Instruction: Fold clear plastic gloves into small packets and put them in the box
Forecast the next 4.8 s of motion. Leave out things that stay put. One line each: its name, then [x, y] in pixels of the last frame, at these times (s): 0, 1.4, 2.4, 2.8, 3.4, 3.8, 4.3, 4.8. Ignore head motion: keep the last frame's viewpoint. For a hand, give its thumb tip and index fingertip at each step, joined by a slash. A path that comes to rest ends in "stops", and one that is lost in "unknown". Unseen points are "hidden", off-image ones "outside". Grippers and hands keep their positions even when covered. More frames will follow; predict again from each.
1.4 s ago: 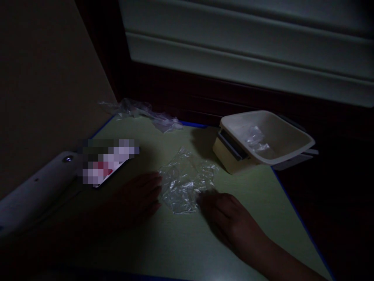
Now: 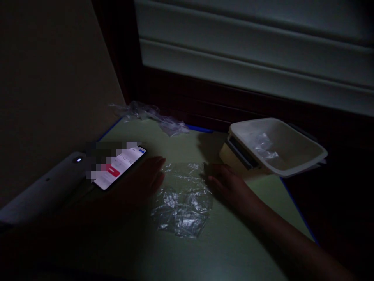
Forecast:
clear plastic glove: [183, 199] [187, 201] [185, 201] [180, 206] [183, 202] stops
right hand: [209, 178]/[207, 170] [206, 179]/[206, 180] [214, 180]/[203, 178] [172, 209]/[168, 182] [200, 181]/[198, 167] [200, 184]/[200, 182] [198, 181]/[198, 182] [202, 194]/[199, 182]

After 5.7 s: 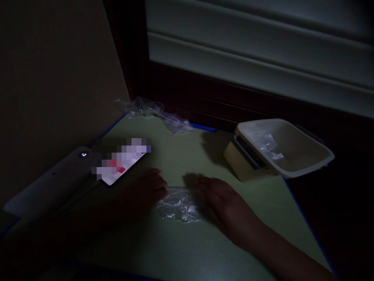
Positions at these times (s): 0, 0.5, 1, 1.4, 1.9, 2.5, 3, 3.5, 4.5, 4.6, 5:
left hand: [162, 191]/[166, 198] [148, 214]/[171, 201] [166, 201]/[171, 189] [167, 199]/[165, 193] [163, 201]/[165, 200] [162, 208]/[171, 207] [147, 230]/[168, 216] [150, 249]/[168, 217] [169, 218]/[177, 216] [173, 215]/[178, 214] [174, 212]/[179, 211]
right hand: [205, 202]/[189, 184] [194, 233]/[186, 195] [198, 204]/[195, 183] [199, 206]/[198, 195] [212, 206]/[203, 203] [212, 216]/[200, 209] [208, 230]/[187, 201] [193, 249]/[187, 208] [198, 220]/[188, 213] stops

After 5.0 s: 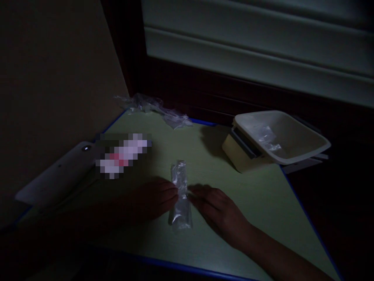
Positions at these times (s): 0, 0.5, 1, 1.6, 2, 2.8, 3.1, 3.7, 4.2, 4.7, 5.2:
clear plastic glove: [181, 195] [183, 192] [183, 188] [182, 188] [187, 189] [188, 192] [190, 195] [180, 199] [176, 201] [175, 187] [179, 196]
left hand: [174, 201]/[179, 200] [178, 210]/[177, 210] [180, 199]/[175, 207] [178, 197]/[170, 204] [180, 198]/[182, 197] [177, 196]/[180, 194] [181, 195]/[180, 197] [176, 191]/[179, 183] [176, 193]/[169, 191] [171, 184]/[166, 184] [171, 190]/[169, 193]
right hand: [198, 206]/[187, 199] [191, 209]/[186, 207] [191, 203]/[194, 203] [190, 205]/[182, 195] [187, 215]/[181, 200] [192, 210]/[187, 196] [194, 205]/[191, 188] [187, 210]/[181, 200] [185, 198]/[179, 189] [184, 192]/[184, 193] [178, 194]/[180, 191]

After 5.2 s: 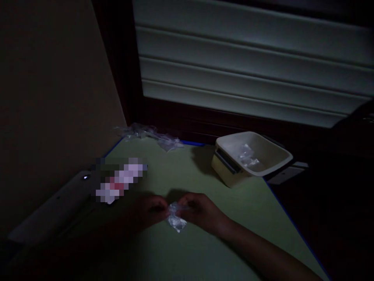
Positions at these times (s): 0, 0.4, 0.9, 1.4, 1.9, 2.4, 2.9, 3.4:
clear plastic glove: [176, 217] [232, 183] [250, 151] hidden hidden hidden hidden hidden
left hand: [168, 212]/[166, 216] [194, 196]/[193, 203] [226, 174]/[239, 169] [225, 176]/[234, 173] [226, 177]/[238, 172] [201, 185]/[210, 174] [163, 196]/[167, 184] [164, 197]/[167, 185]
right hand: [175, 214]/[177, 212] [238, 180]/[236, 182] [253, 150]/[255, 150] [238, 168]/[236, 164] [225, 175]/[222, 173] [229, 141]/[222, 140] [168, 155]/[168, 150] [168, 154]/[169, 148]

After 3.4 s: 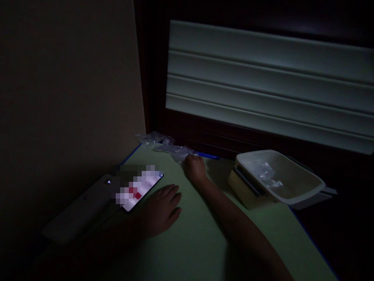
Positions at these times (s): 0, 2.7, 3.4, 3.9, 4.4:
clear plastic glove: [183, 155] [195, 215] [190, 220] [200, 221] [202, 228]
left hand: [179, 209]/[183, 196] [167, 194]/[169, 187] [183, 221]/[178, 215] [182, 226]/[185, 207] [181, 230]/[189, 210]
right hand: [183, 163]/[185, 158] [214, 191]/[213, 191] [197, 222]/[187, 212] [242, 230]/[235, 216] [225, 243]/[218, 214]

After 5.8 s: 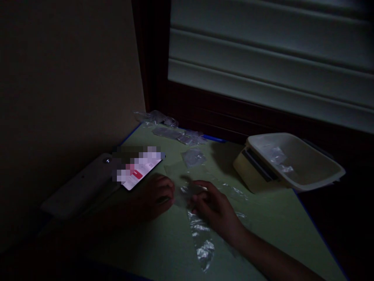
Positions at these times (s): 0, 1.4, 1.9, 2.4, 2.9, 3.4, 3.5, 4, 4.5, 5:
clear plastic glove: [199, 208] [194, 208] [201, 207] [199, 208] [198, 208] [199, 205] [199, 206] [201, 209] [204, 209] [207, 209]
left hand: [173, 196]/[171, 204] [177, 208]/[176, 207] [179, 217]/[182, 213] [179, 218]/[181, 214] [182, 230]/[184, 224] [183, 238]/[186, 221] [183, 237]/[186, 220] [184, 230]/[188, 215] [183, 246]/[192, 222] [187, 246]/[193, 225]
right hand: [194, 198]/[191, 188] [198, 216]/[188, 210] [190, 267]/[185, 258] [204, 207]/[202, 211] [206, 207]/[204, 192] [204, 222]/[198, 222] [208, 223]/[200, 218] [217, 233]/[205, 223] [207, 279]/[201, 264] [206, 273]/[199, 260]

